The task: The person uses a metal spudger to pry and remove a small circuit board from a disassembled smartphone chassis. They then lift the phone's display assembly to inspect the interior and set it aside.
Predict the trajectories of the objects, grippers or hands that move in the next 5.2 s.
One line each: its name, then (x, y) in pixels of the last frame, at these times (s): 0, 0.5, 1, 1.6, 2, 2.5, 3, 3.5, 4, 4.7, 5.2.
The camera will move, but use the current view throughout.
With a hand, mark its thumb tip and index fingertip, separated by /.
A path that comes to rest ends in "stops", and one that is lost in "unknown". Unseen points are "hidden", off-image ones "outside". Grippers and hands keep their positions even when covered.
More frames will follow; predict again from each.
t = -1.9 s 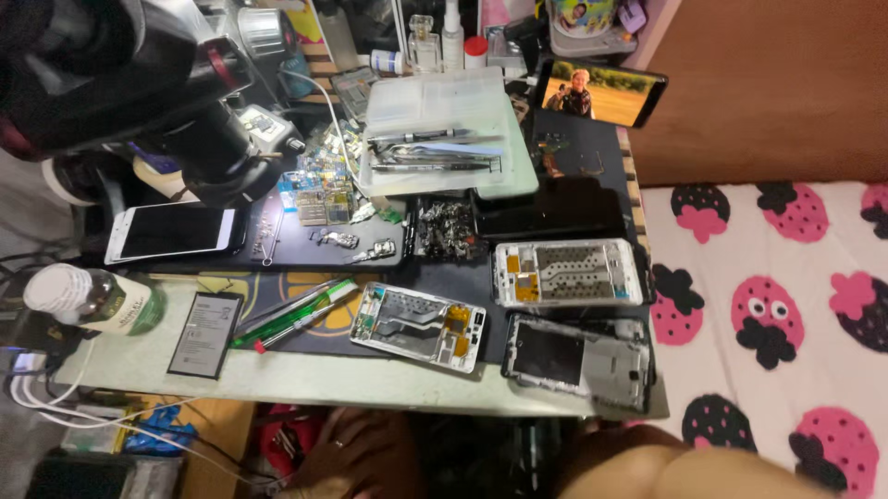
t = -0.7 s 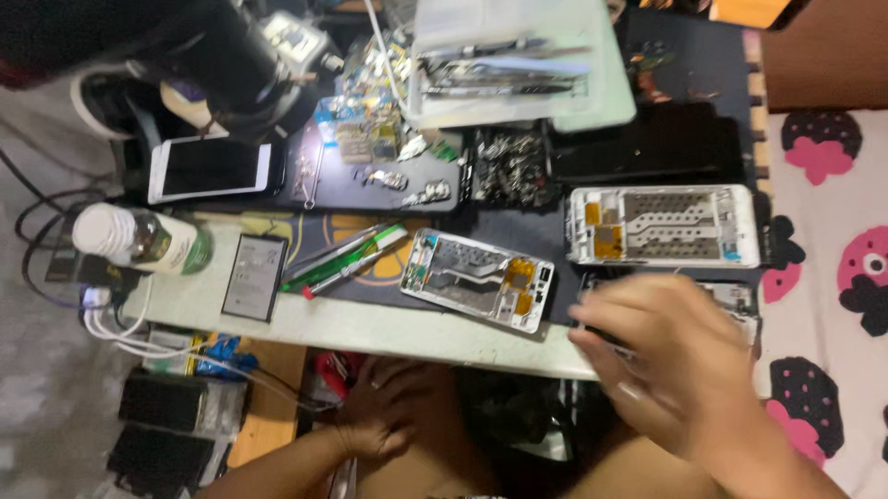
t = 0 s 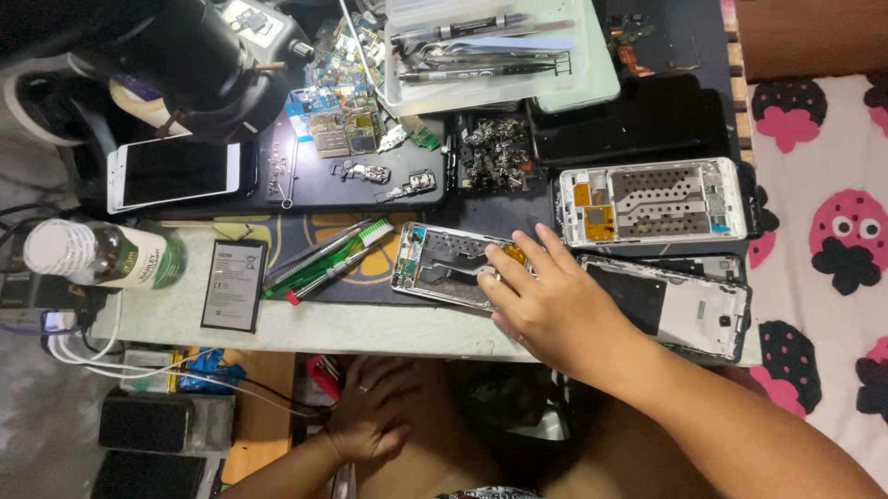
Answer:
white smartphone chassis with small green circuit board: (465, 269) (473, 275) (465, 276) (455, 274) (451, 269) (449, 269) (441, 262) stops
precision screwdriver with red cap: (333, 273) (333, 273) (333, 273) (336, 265) (332, 264) (352, 271) (352, 270) (348, 281) (349, 281) (334, 255) (329, 260)
left hand: (407, 430)/(420, 392) (406, 429)/(419, 391) (402, 430)/(415, 392) (336, 276)/(333, 266) (343, 264)/(336, 260) (357, 275)/(354, 262) (356, 274)/(354, 263) (324, 274)/(320, 258) (344, 291)/(335, 277) (328, 246)/(323, 245) (325, 253)/(324, 252)
right hand: (506, 316)/(493, 273) (515, 318)/(492, 276) (513, 314)/(491, 275) (496, 315)/(482, 278) (495, 315)/(483, 273) (489, 314)/(480, 270) (481, 312)/(476, 263) stops

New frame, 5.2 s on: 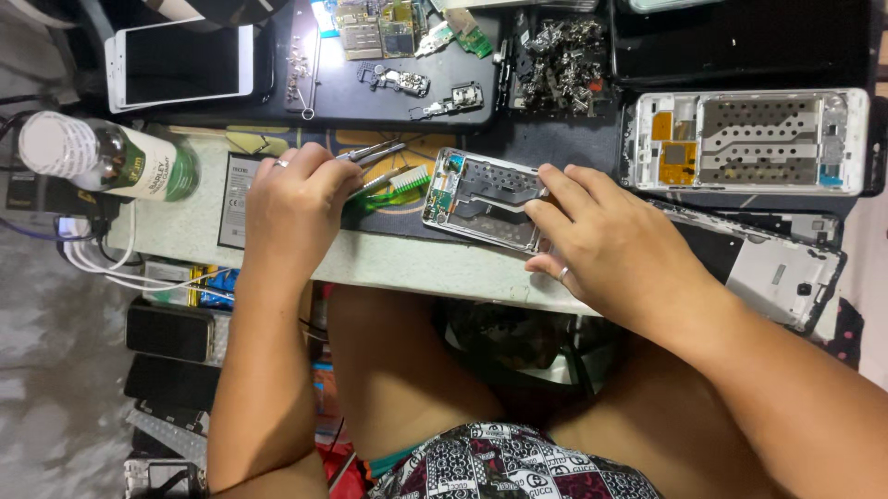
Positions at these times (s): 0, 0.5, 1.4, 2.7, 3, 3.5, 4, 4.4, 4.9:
metal spudger with silver handle: (361, 162) (361, 175) (372, 223) (369, 266) (400, 289) (407, 295) (418, 294) (425, 295) (434, 290)
precision screwdriver with red cap: (361, 190) (352, 171) (339, 167) stops
green toothbrush: (361, 205) (372, 219) (353, 187) stops
left hand: (356, 181)/(354, 180) (359, 184)/(349, 175) (373, 192)/(374, 181) (404, 246)/(397, 226) (426, 269)/(427, 264) (437, 273)/(437, 264) (444, 264)/(445, 261) (446, 272)/(449, 262) (453, 263)/(452, 256)
right hand: (540, 267)/(542, 205) (543, 269)/(546, 207) (674, 145)/(678, 118) (496, 229)/(482, 208) (488, 234)/(483, 206) (487, 236)/(482, 207) (488, 231)/(481, 204) (501, 222)/(493, 212) (497, 220)/(490, 209)

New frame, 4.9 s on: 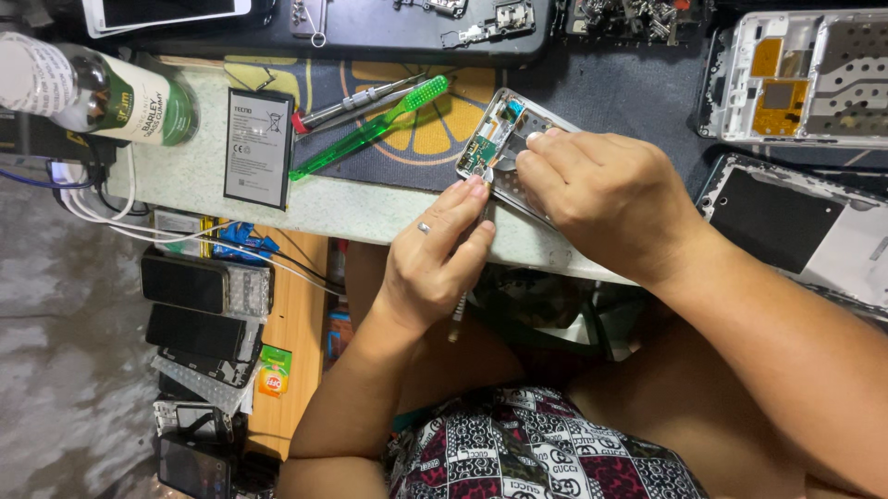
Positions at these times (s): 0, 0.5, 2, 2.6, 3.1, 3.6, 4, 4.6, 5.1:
metal spudger with silver handle: (469, 263) (479, 254) (488, 256) (487, 250) (487, 251) (484, 247) (477, 243) (479, 239) (482, 235)
left hand: (485, 225)/(485, 218) (497, 223)/(487, 233) (499, 216)/(495, 223) (499, 214)/(493, 219) (498, 214)/(495, 214) (495, 207)/(489, 213) stops
right hand: (542, 176)/(535, 162) (544, 176)/(534, 162) (543, 174)/(543, 169) (544, 182)/(544, 177) (530, 182)/(526, 159) (531, 187)/(523, 155) (533, 192)/(530, 159) stops

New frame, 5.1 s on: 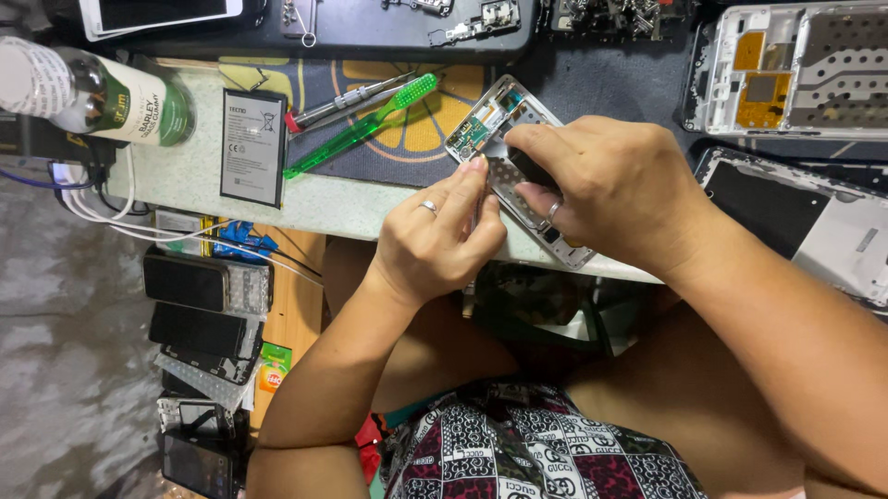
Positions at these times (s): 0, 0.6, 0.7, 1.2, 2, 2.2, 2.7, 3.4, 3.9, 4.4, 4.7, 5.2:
white smartphone chassis with small green circuit board: (534, 171) (536, 170) (535, 170) (536, 171) (544, 175) (544, 164) (553, 165) (570, 163) (576, 161) stops
metal spudger with silver handle: (476, 226) (479, 230) (479, 230) (464, 255) (418, 273) (415, 276) (417, 269) (414, 267) (423, 270) (439, 270) (442, 273) (453, 275)
left hand: (488, 197)/(483, 200) (491, 198)/(483, 205) (491, 196)/(483, 202) (478, 224)/(483, 212) (447, 234)/(449, 229) (446, 237)/(449, 233) (446, 238)/(451, 229) (448, 239)/(451, 230) (457, 235)/(458, 226) (466, 229)/(470, 214) (467, 229)/(472, 213) (473, 240)/(474, 224)
right hand: (526, 189)/(521, 140) (525, 188)/(513, 134) (526, 188)/(514, 137) (541, 177)/(517, 147) (545, 183)/(537, 165) (545, 180)/(535, 165) (539, 177)/(532, 159) (551, 180)/(533, 152) (529, 179)/(518, 149) stops

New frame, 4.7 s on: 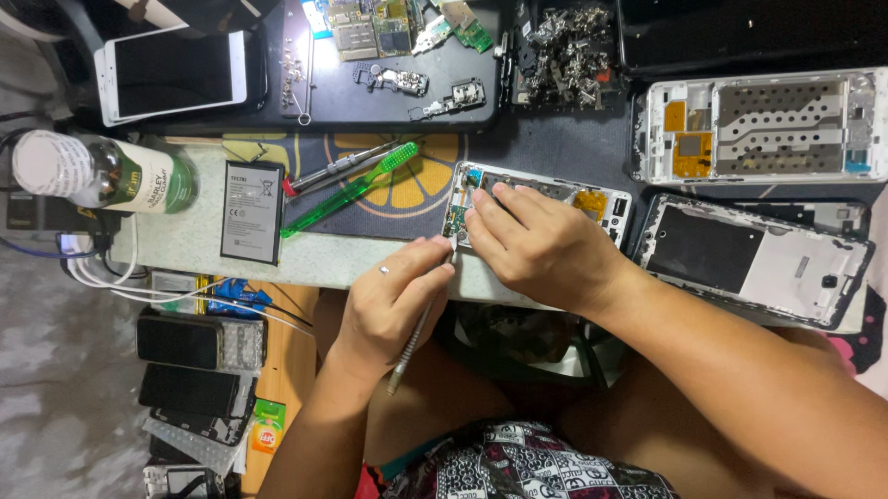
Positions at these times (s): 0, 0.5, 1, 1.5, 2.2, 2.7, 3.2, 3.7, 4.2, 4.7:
metal spudger with silver handle: (422, 319) (433, 320) (411, 309) (401, 318) (399, 312) stops
left hand: (443, 278)/(446, 264) (450, 287)/(449, 273) (435, 274)/(433, 264) stops

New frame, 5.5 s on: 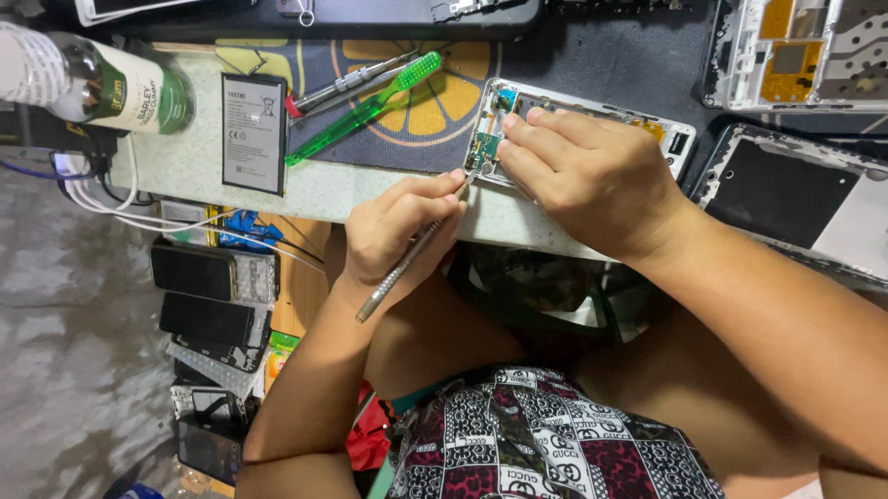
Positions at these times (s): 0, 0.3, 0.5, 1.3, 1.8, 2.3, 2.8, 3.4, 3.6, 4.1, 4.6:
metal spudger with silver handle: (413, 251) (414, 251) (411, 252) (416, 236) (459, 268) (465, 264) (451, 265) stops
left hand: (459, 207)/(447, 205) (462, 208)/(450, 206) (459, 211)/(447, 206) (459, 203)/(448, 197) (472, 211)/(470, 208) (477, 216)/(475, 212) (471, 213)/(468, 211) (472, 215)/(465, 216) (473, 212)/(466, 213) (477, 207)/(468, 215) (480, 206)/(474, 209)

